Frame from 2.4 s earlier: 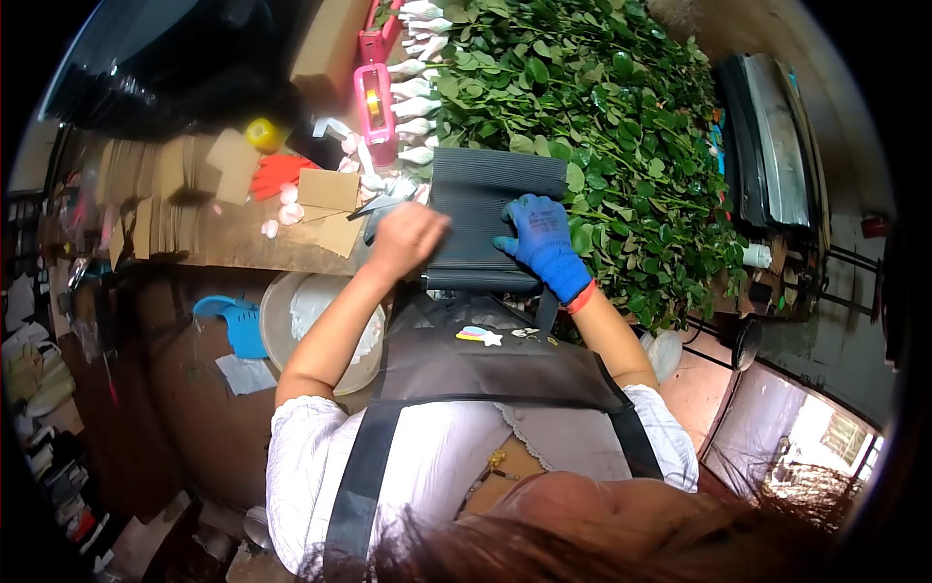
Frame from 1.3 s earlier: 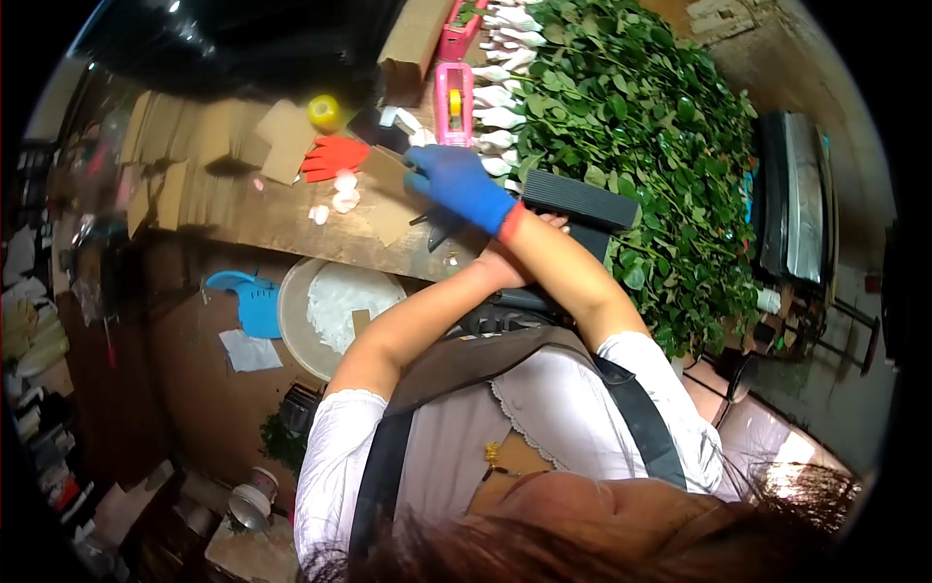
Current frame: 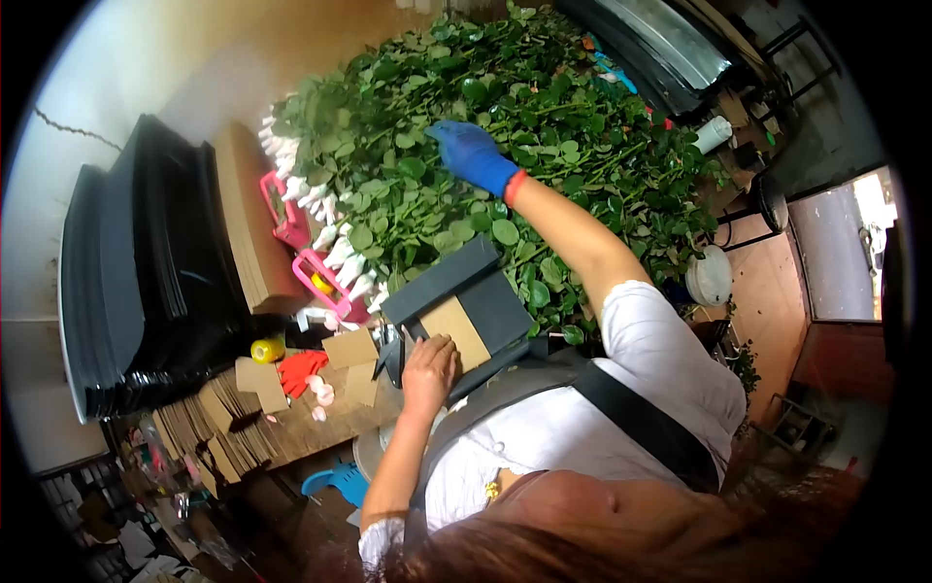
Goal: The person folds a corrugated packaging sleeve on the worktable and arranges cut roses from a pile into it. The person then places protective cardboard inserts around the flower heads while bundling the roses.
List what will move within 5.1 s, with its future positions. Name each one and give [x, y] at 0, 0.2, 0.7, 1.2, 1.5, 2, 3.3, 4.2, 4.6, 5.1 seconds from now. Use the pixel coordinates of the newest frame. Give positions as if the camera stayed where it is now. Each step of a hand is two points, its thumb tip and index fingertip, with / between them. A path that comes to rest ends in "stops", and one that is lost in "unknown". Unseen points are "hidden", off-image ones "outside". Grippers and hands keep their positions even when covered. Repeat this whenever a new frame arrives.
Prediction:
black corrugated packaging sleeve: [463, 309] [462, 306] [461, 309] [463, 307] [454, 302] stops
white-capped leafy rose: hidden hidden [419, 166] [390, 213] [549, 294] [528, 317] [528, 317] hidden hidden hidden
white-capped leafy rose: hidden hidden hidden hidden hidden hidden [429, 153] [522, 283] [545, 302] [522, 315]
left hand: [453, 354]/[452, 345] [452, 354]/[452, 344] [454, 358]/[453, 345] [456, 362]/[451, 344] [468, 377]/[434, 329] [457, 377]/[455, 348] [463, 375]/[465, 356] [464, 375]/[444, 344] [465, 373]/[454, 344] [456, 365]/[456, 346]
right hand: [443, 149]/[430, 139] [446, 143]/[439, 134] [428, 151]/[421, 145] [472, 154]/[443, 148] [593, 271]/[582, 264] [483, 200]/[453, 154] [481, 130]/[468, 122] [596, 225]/[578, 219] [606, 256]/[593, 247] [543, 236]/[532, 216]

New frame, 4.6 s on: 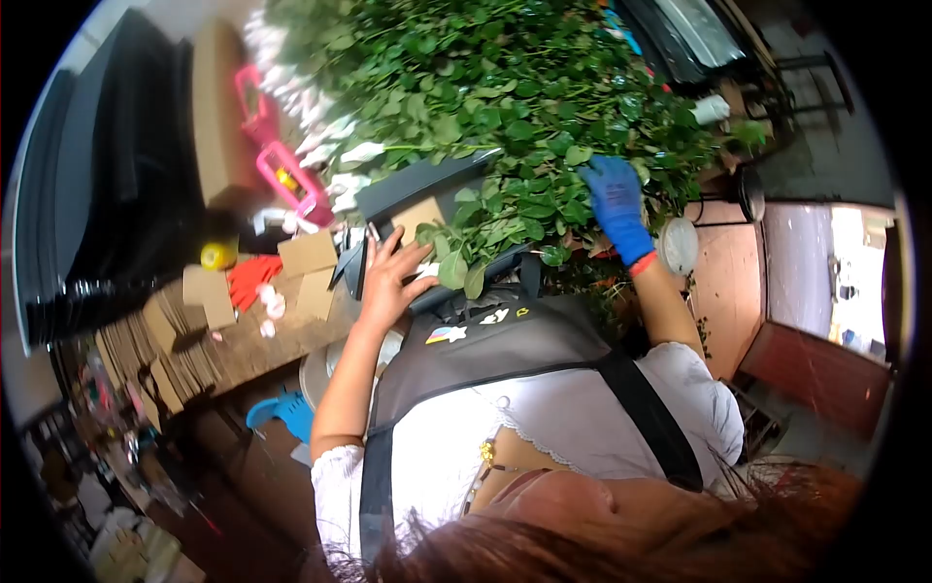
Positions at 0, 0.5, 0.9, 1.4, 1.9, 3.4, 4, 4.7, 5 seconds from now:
black corrugated packaging sleeve: [425, 204] [431, 199] [423, 192] [418, 198] [419, 199] [413, 195] [413, 190] stops
white-capped leafy rose: [524, 222] [501, 229] [501, 229] [501, 229] [501, 229] hidden hidden hidden hidden
white-capped leafy rose: [466, 140] [466, 140] [435, 140] [448, 80] hidden hidden hidden hidden hidden
white-capped leafy rose: hidden hidden hidden hidden [395, 22] [525, 192] [512, 206] stops
left hand: [436, 282]/[427, 248] [428, 270]/[431, 249] [428, 271]/[418, 261] [424, 265]/[420, 259] [424, 268]/[419, 256] [430, 263]/[419, 235] [428, 249]/[424, 234] stops
right hand: [596, 183]/[585, 172] [538, 148]/[529, 127] [481, 122]/[456, 102] [441, 31]/[431, 10] [413, 13]/[417, 11] [568, 155]/[555, 139] [470, 123]/[465, 104] [467, 114]/[463, 106] [454, 61]/[456, 54]

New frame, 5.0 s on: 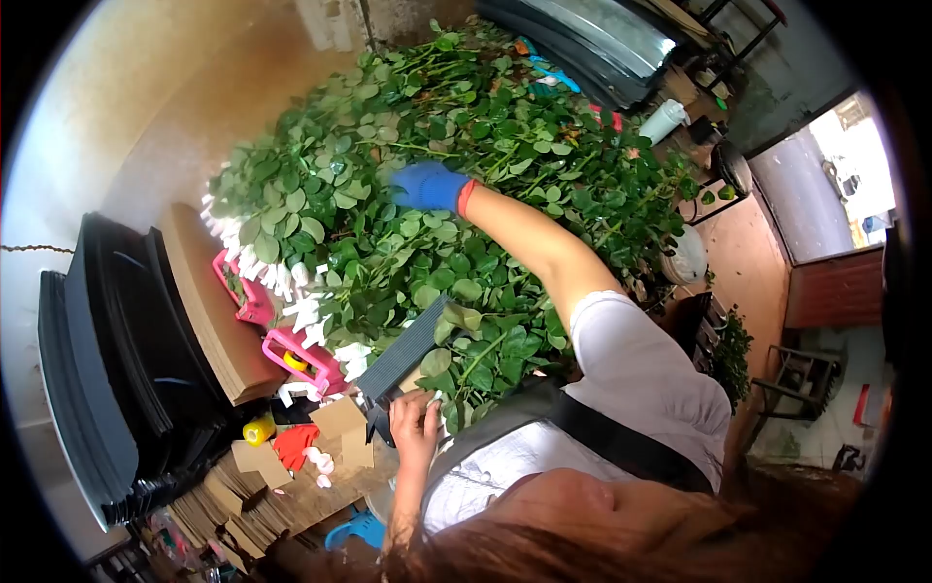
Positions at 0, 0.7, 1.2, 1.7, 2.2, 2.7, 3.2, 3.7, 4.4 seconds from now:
black corrugated packaging sleeve: [409, 354] [409, 353] [407, 355] [404, 357] [404, 354] [392, 367] [400, 356] [420, 348] [408, 353]
white-capped leafy rose: hidden [404, 209] [346, 131] [371, 250] [492, 313] [420, 370] [460, 364] [340, 446] [512, 293]
left hand: [437, 405]/[431, 396] [436, 404]/[427, 396] [436, 406]/[427, 397] [432, 408]/[428, 398] [431, 405]/[399, 387] [430, 401]/[418, 396] [432, 400]/[420, 389] [431, 402]/[421, 397] [432, 402]/[398, 385]
right hand: [401, 202]/[400, 191] [429, 189]/[424, 184] [435, 114]/[423, 101] [463, 156]/[419, 159] [551, 218]/[531, 215] [431, 288]/[409, 293] [503, 230]/[468, 236] [356, 333]/[323, 348] [591, 237]/[574, 234]

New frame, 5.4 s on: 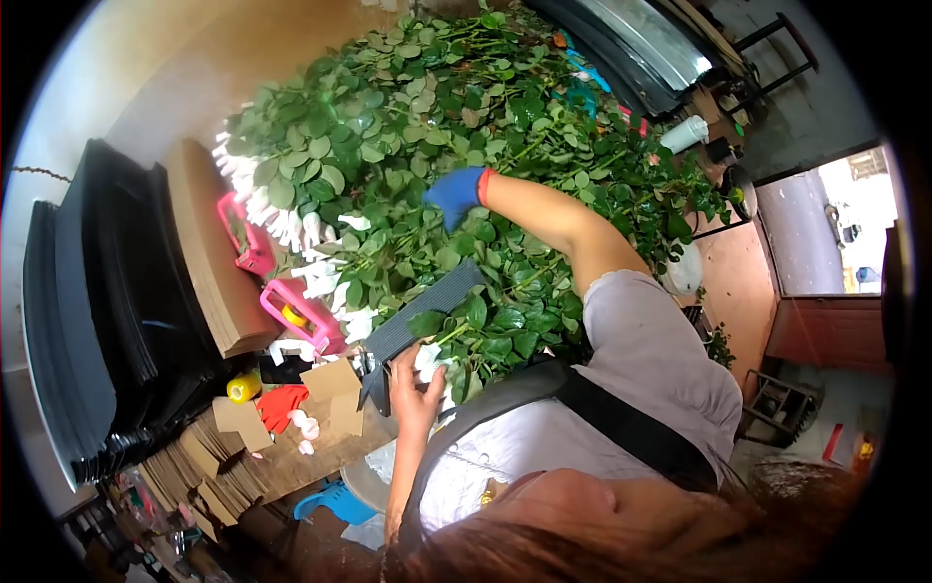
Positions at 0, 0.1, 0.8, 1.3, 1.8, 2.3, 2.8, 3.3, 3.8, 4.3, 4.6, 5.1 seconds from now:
black corrugated packaging sleeve: [424, 315] [423, 315] [425, 314] [415, 313] [408, 313] [404, 317] [400, 321] [396, 323] [406, 321] [398, 332] stops
pruning shears with red and white handles: hidden hidden hidden hidden hidden hidden hidden [673, 217] [769, 207] [541, 253] [431, 304] [404, 203]
left hand: [443, 370]/[418, 346] [443, 369]/[418, 346] [442, 370]/[417, 346] [437, 370]/[416, 345] [427, 364]/[414, 346] [428, 356]/[420, 340] [435, 355]/[419, 343] [434, 351]/[419, 340] [437, 362]/[421, 341] [583, 308]/[542, 231] [435, 298]/[431, 265] [469, 326]/[430, 300]
right hand: [453, 231]/[425, 199] [455, 228]/[433, 205] [487, 227]/[487, 216] [491, 233]/[490, 217] [521, 261]/[524, 256] [638, 230]/[639, 210] [680, 208]/[680, 210] [675, 208]/[676, 211] [782, 231]/[773, 223] [599, 191]/[571, 212] [506, 294]/[510, 190] [435, 222]/[385, 163]

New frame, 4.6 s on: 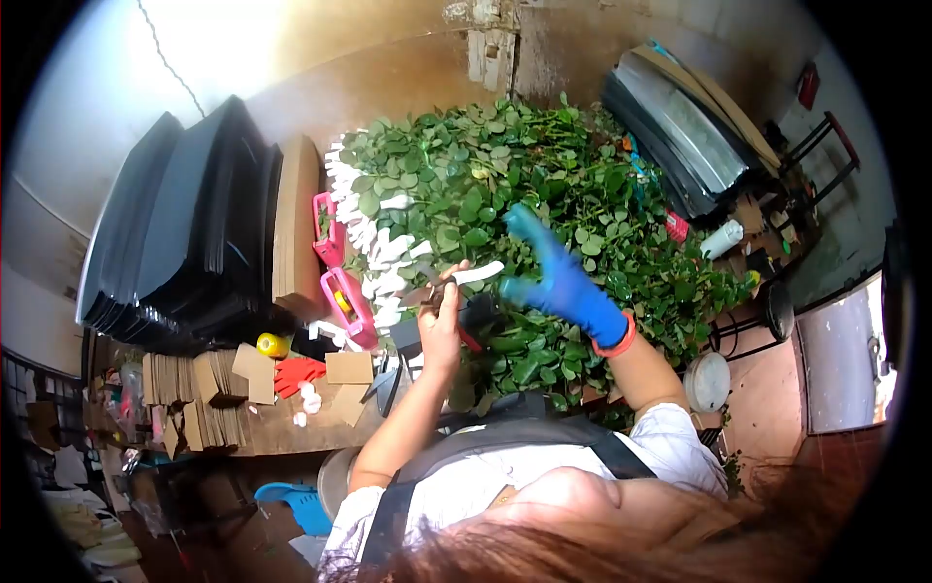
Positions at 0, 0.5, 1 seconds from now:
black corrugated packaging sleeve: [411, 335] [411, 335] [448, 326]
pruning shears with red and white handles: [449, 291] [453, 221] [455, 165]
left hand: [452, 284]/[458, 266] [472, 317]/[449, 286] [450, 373]/[433, 345]
right hand: [502, 290]/[519, 214] [471, 241]/[448, 189] [447, 172]/[460, 164]

